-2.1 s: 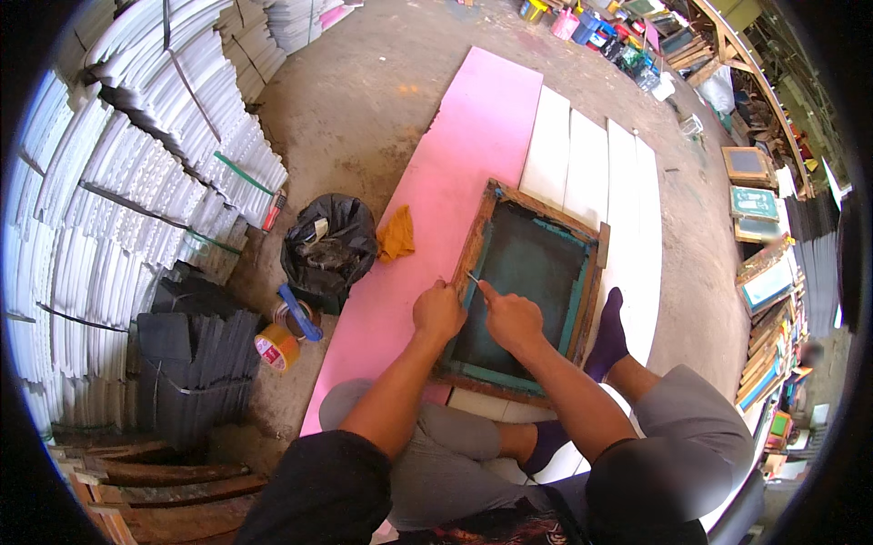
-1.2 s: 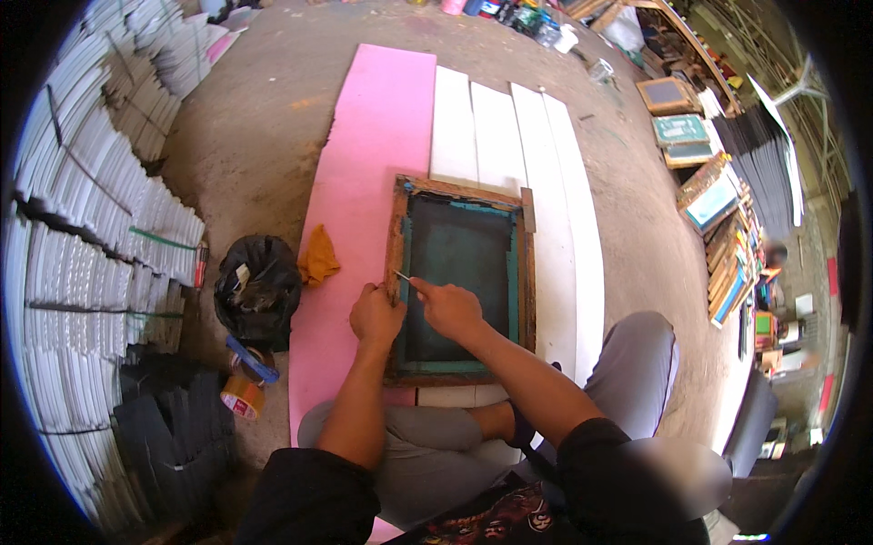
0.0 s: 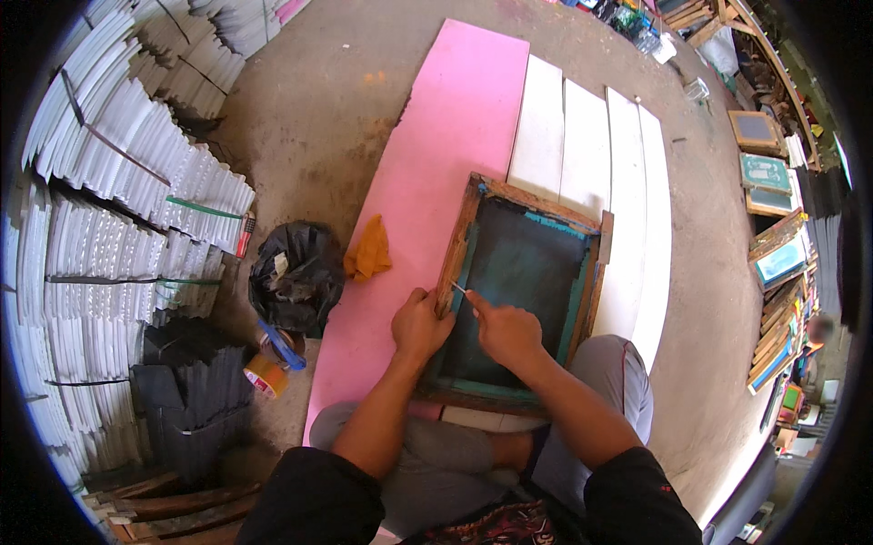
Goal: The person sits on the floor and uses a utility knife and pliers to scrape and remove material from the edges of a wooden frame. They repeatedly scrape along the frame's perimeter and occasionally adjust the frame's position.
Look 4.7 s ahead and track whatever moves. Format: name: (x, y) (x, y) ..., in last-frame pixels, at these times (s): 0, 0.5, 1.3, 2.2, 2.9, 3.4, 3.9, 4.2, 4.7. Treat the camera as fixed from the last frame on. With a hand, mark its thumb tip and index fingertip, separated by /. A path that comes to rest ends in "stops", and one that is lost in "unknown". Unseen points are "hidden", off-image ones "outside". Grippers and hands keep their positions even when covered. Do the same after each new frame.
left hand: (448, 316)/(436, 295) (453, 320)/(434, 309) (449, 324)/(434, 315) (451, 323)/(436, 314) (454, 315)/(437, 298) stops
right hand: (479, 316)/(472, 295) (479, 321)/(473, 301) (480, 328)/(471, 298) (481, 315)/(472, 296) (488, 305)/(480, 284) (487, 305)/(480, 286) (478, 311)/(472, 285) (481, 311)/(475, 287) (473, 296)/(466, 275)

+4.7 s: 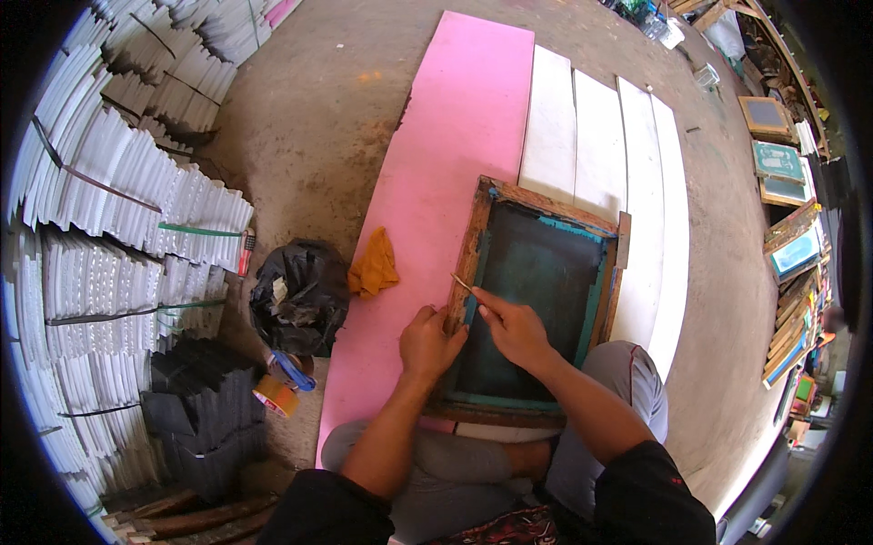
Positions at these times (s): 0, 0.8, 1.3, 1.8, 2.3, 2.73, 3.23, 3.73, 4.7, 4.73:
thin metal-bladed utility knife: (467, 286) (477, 285) (479, 281) (477, 282) (475, 277) (482, 268) stops
right hand: (484, 308)/(476, 285) (494, 315)/(486, 290) (497, 307)/(491, 288) (492, 307)/(484, 279) (495, 304)/(485, 282) (502, 292)/(493, 272) stops

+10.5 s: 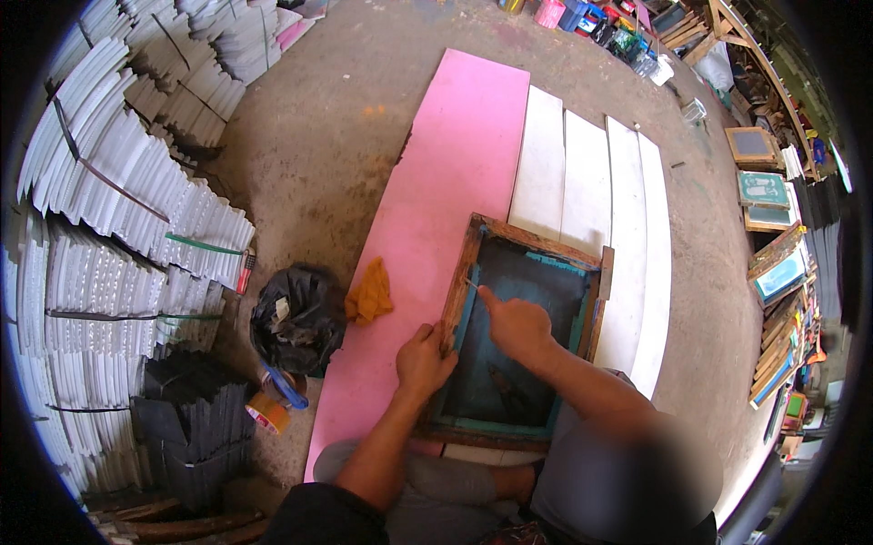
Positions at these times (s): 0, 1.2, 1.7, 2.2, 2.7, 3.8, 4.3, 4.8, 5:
right hand: (496, 316)/(485, 293) (496, 311)/(489, 290) (496, 309)/(487, 288) (498, 315)/(486, 291) (498, 311)/(490, 291) (492, 308)/(481, 288) (486, 299)/(474, 284) (494, 296)/(485, 277) (496, 293)/(488, 275)

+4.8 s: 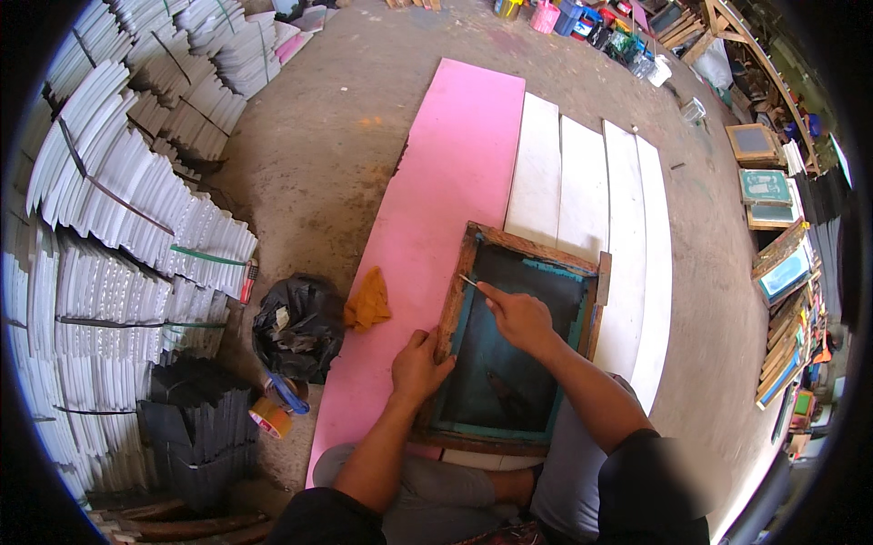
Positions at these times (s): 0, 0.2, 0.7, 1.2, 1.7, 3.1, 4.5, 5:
right hand: (491, 303)/(482, 285) (492, 301)/(484, 283) (487, 298)/(477, 277) (490, 306)/(483, 289) (488, 302)/(479, 279) (492, 301)/(480, 282) (492, 290)/(485, 272) (491, 285)/(481, 270)

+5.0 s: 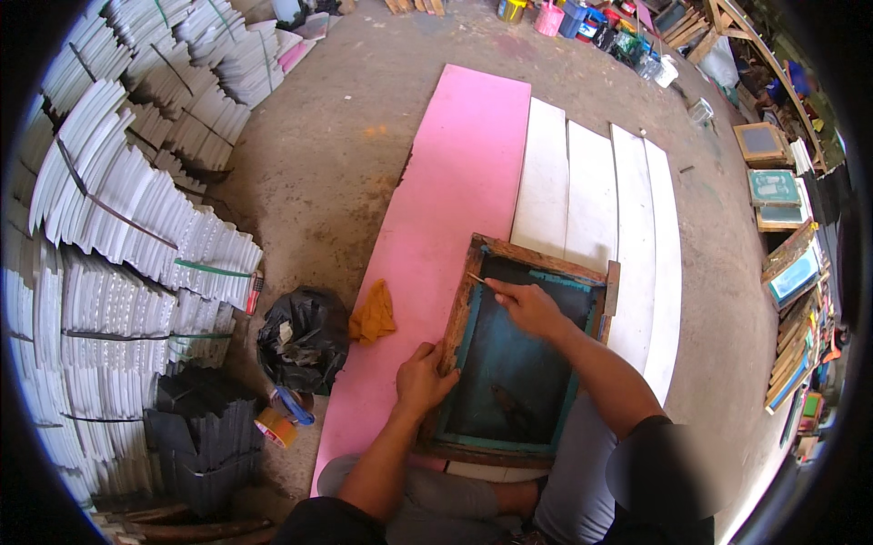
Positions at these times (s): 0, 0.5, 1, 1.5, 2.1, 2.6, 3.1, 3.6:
left hand: (457, 372)/(443, 340) (459, 373)/(444, 340) (459, 372)/(443, 336) (458, 373)/(444, 339) (450, 373)/(436, 338) (450, 364)/(434, 341) (460, 343)/(445, 335) (461, 346)/(445, 335)

